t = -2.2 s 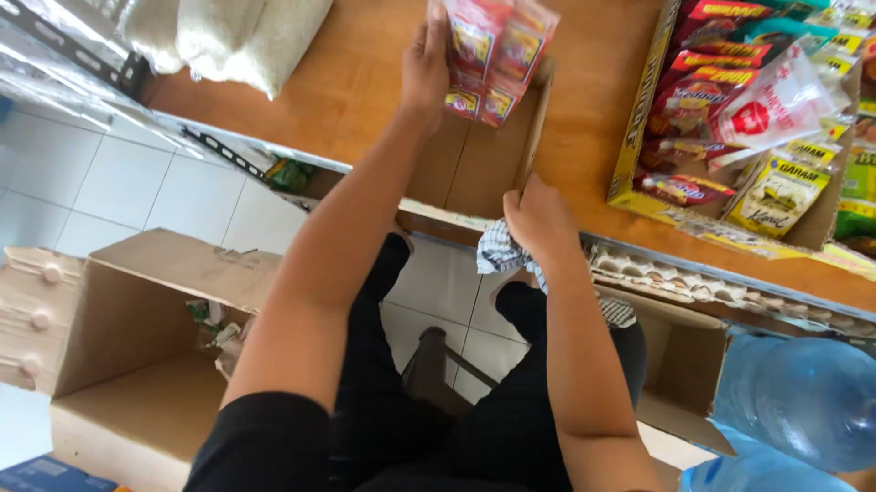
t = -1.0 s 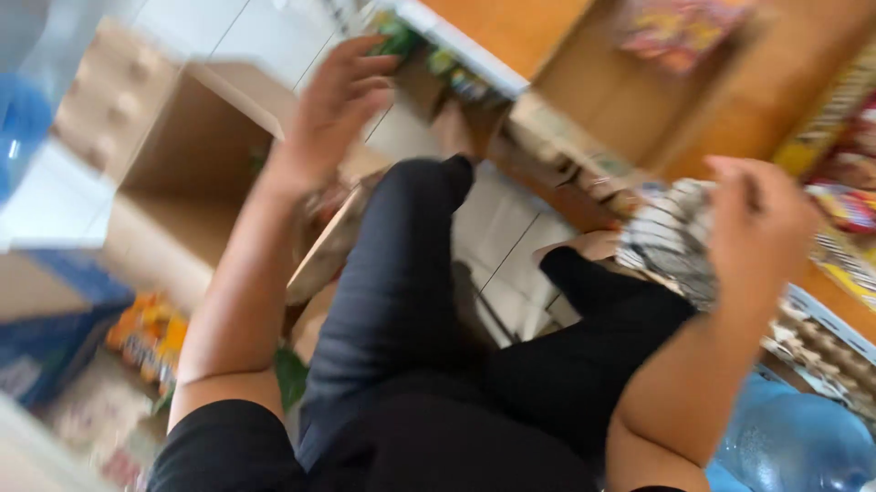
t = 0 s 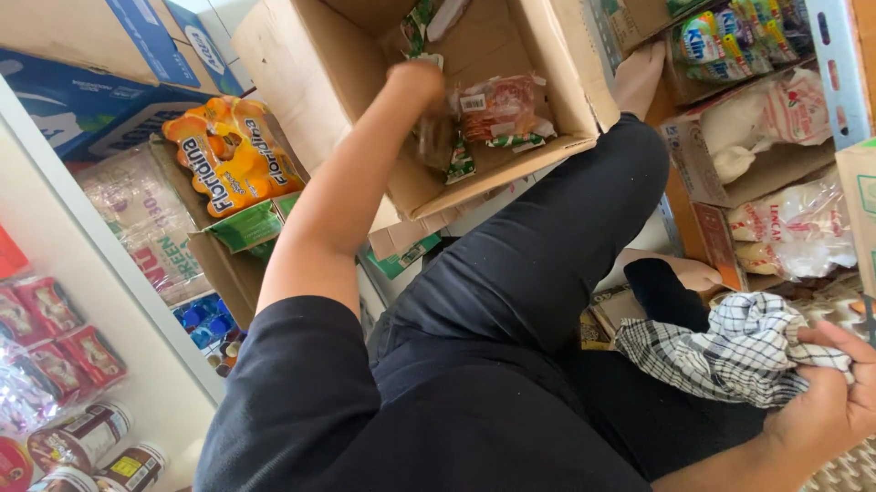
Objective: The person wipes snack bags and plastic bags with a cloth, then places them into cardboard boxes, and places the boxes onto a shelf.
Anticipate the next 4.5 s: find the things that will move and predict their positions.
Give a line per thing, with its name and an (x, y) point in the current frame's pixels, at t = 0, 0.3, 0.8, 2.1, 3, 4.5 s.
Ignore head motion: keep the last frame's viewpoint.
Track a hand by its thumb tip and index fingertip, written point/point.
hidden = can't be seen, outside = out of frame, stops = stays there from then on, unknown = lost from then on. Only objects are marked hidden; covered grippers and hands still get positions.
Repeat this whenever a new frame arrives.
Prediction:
checkered cloth: (725, 348) (737, 356) (755, 358) (678, 344) (731, 392) (783, 426)
clear plastic bag with green-yellow packets: (434, 130) (427, 106) (791, 379) (874, 320) outside outside
left hand: (427, 119)/(424, 102) (415, 97)/(412, 87) (698, 235)/(689, 251) (747, 248)/(765, 198) (715, 239)/(724, 240) (723, 282)/(706, 278)
right hand: (805, 373)/(825, 335) (818, 380)/(833, 345) (718, 346)/(785, 289) (810, 311)/(765, 276) (788, 340)/(836, 319) (709, 366)/(762, 326)

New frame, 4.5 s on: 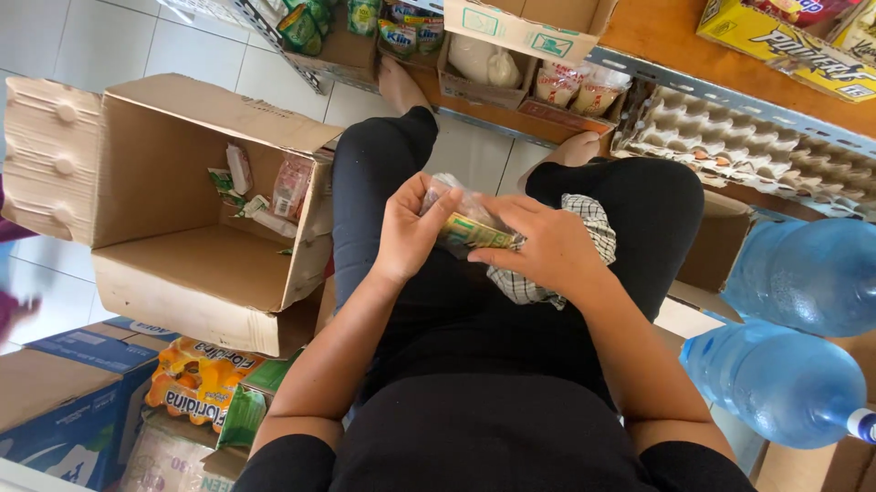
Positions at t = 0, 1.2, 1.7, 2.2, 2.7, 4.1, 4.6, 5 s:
checkered cloth: (568, 246) (647, 45) (685, 148) (730, 267) (491, 311) (566, 243) (628, 154) (741, 71)
clear plastic bag with green-yellow packets: (472, 223) outside hidden hidden hidden outside stops
orange-red ABC packet: (292, 187) (292, 187) (292, 187) (314, 150) (429, 202) (506, 179) (553, 119) outside
left hand: (455, 195)/(450, 201) (421, 204)/(425, 173) (258, 161)/(236, 141) (315, 172)/(316, 162) (403, 203)/(405, 196) (458, 152)/(473, 168) (479, 107)/(468, 150) outside
right hand: (472, 258)/(481, 202) outside unknown

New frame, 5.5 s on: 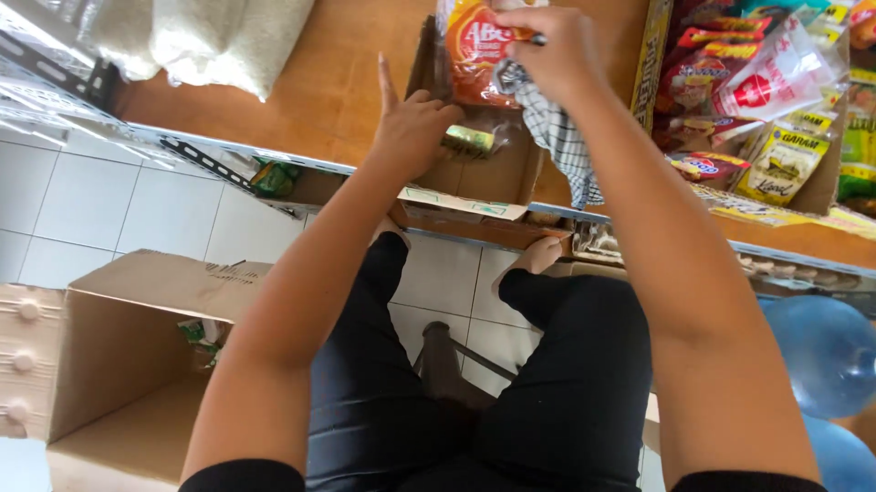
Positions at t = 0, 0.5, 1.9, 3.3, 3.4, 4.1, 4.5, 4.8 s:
checkered cloth: (558, 134) (589, 128) (540, 145) (511, 336) (516, 333) (534, 315) (528, 314) (525, 315)
clear plastic bag with green-yellow packets: (475, 137) (461, 133) (447, 128) hidden hidden hidden hidden hidden
orange-red ABC packet: (482, 49) (456, 52) (438, 56) hidden hidden hidden hidden hidden
small white snack packet: (387, 270) (387, 270) (387, 270) (387, 270) (387, 270) (387, 270) (404, 272) (364, 276)
left hand: (442, 152)/(455, 117) (438, 153)/(451, 104) (435, 150)/(439, 102) (306, 314)/(306, 301) (324, 286)/(328, 276) (337, 305)/(338, 295) (386, 282)/(382, 272) (366, 293)/(351, 281)
right hand: (508, 46)/(502, 15) (470, 84)/(484, 28) (470, 101)/(491, 85) (513, 330)/(512, 281) (520, 327)/(510, 288) (544, 307)/(536, 287) stops

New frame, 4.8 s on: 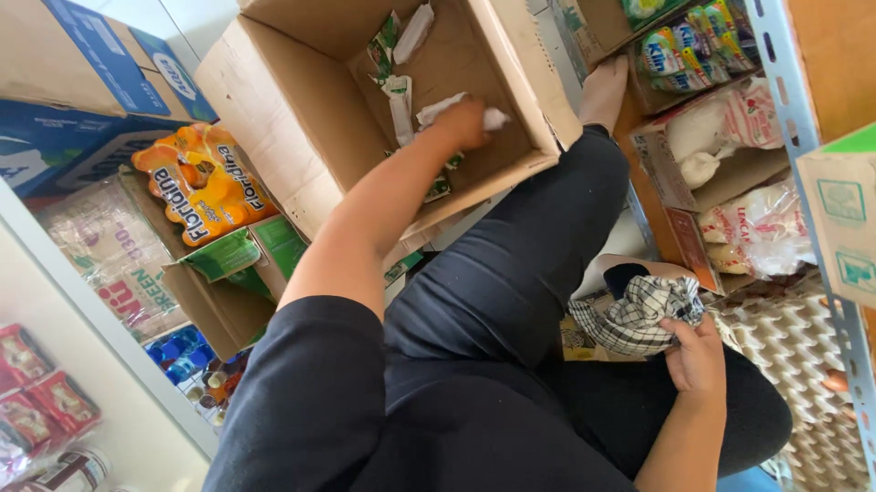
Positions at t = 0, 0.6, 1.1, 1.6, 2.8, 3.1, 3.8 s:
checkered cloth: (639, 312) (643, 331) (673, 367) (661, 380) (790, 357) (787, 358) (763, 346)
small white snack packet: (490, 119) (538, 194) (693, 245) (731, 316) outside outside outside
left hand: (489, 142)/(482, 114) (542, 153)/(578, 153) (709, 227)/(718, 212) (771, 304)/(799, 274) outside outside outside
right hand: (665, 322)/(673, 301) (688, 344)/(700, 316) (665, 373)/(713, 371) (677, 358)/(722, 331) (799, 351)/(837, 342) (796, 349)/(832, 335) (780, 338)/(809, 324)

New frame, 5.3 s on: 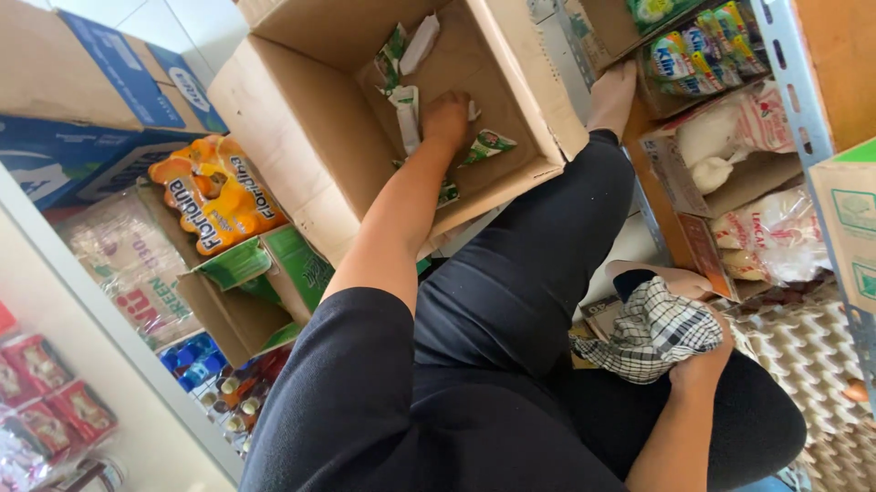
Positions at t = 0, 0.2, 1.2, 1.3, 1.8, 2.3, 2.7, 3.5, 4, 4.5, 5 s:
checkered cloth: (657, 332) (654, 330) (658, 368) (718, 377) (736, 353) (791, 368) (806, 372) (749, 356) (634, 326) (623, 324) (626, 313)
small white snack packet: (469, 111) (458, 112) outside outside outside outside outside outside stops
small white snack packet: (408, 123) (408, 123) (408, 123) (408, 123) (408, 123) hidden hidden hidden hidden (401, 115) (386, 3)
left hand: (470, 122)/(466, 100) (463, 94)/(458, 83) (705, 219)/(722, 167) (720, 240)/(739, 175) (712, 280)/(736, 250) outside outside outside (394, 45)/(390, 5) (397, 77)/(389, 71) (395, 13)/(379, 6)
right hand: (704, 310)/(698, 298) (707, 309)/(700, 298) (620, 357)/(635, 330) (643, 352)/(675, 325) (721, 351)/(770, 330) (803, 363)/(838, 355) (809, 364)/(850, 350) (768, 347)/(805, 332) (651, 315)/(655, 289) (643, 313)/(644, 287) (648, 305)/(649, 278)

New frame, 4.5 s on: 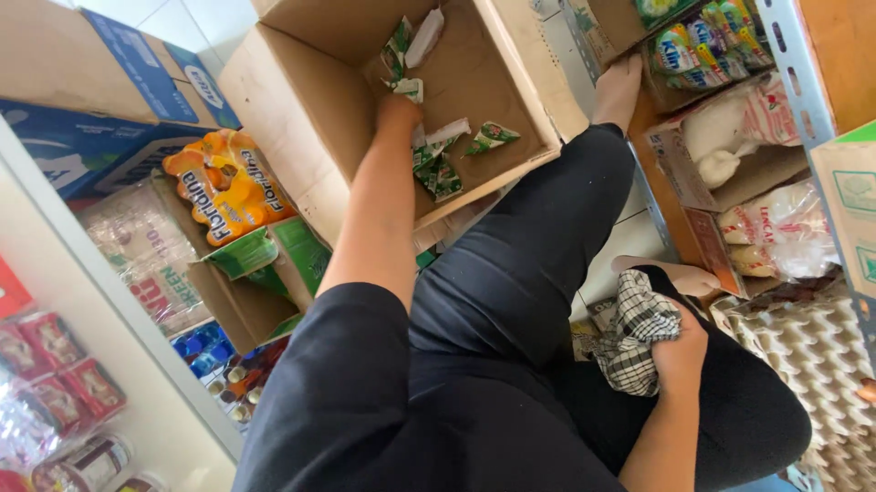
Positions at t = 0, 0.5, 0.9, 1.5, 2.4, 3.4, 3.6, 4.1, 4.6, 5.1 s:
checkered cloth: (637, 332) (639, 321) (689, 328) (721, 385) (713, 340) (691, 325) (685, 332) (664, 338) (657, 341) (686, 350)
small white snack packet: (415, 126) (403, 24) (582, 204) (736, 275) outside outside stops
small white snack packet: (448, 131) (448, 131) (448, 131) (448, 131) (448, 131) (448, 131) (448, 131) (448, 131) (466, 123) (708, 265)
left hand: (411, 89)/(403, 83) (412, 33)/(397, 26) (584, 188)/(609, 160) (732, 244)/(744, 212) outside outside (691, 141)/(711, 98) (410, 88)/(406, 69) (459, 128)/(446, 118) (615, 165)/(654, 159)
right hand: (656, 321)/(657, 296) (661, 314)/(662, 287) (762, 329)/(761, 307) (706, 365)/(734, 332) (731, 339)/(754, 308) (706, 324)/(735, 299) (696, 330)/(724, 304) (688, 338)/(698, 317) (680, 337)/(692, 317) (720, 356)/(735, 333)

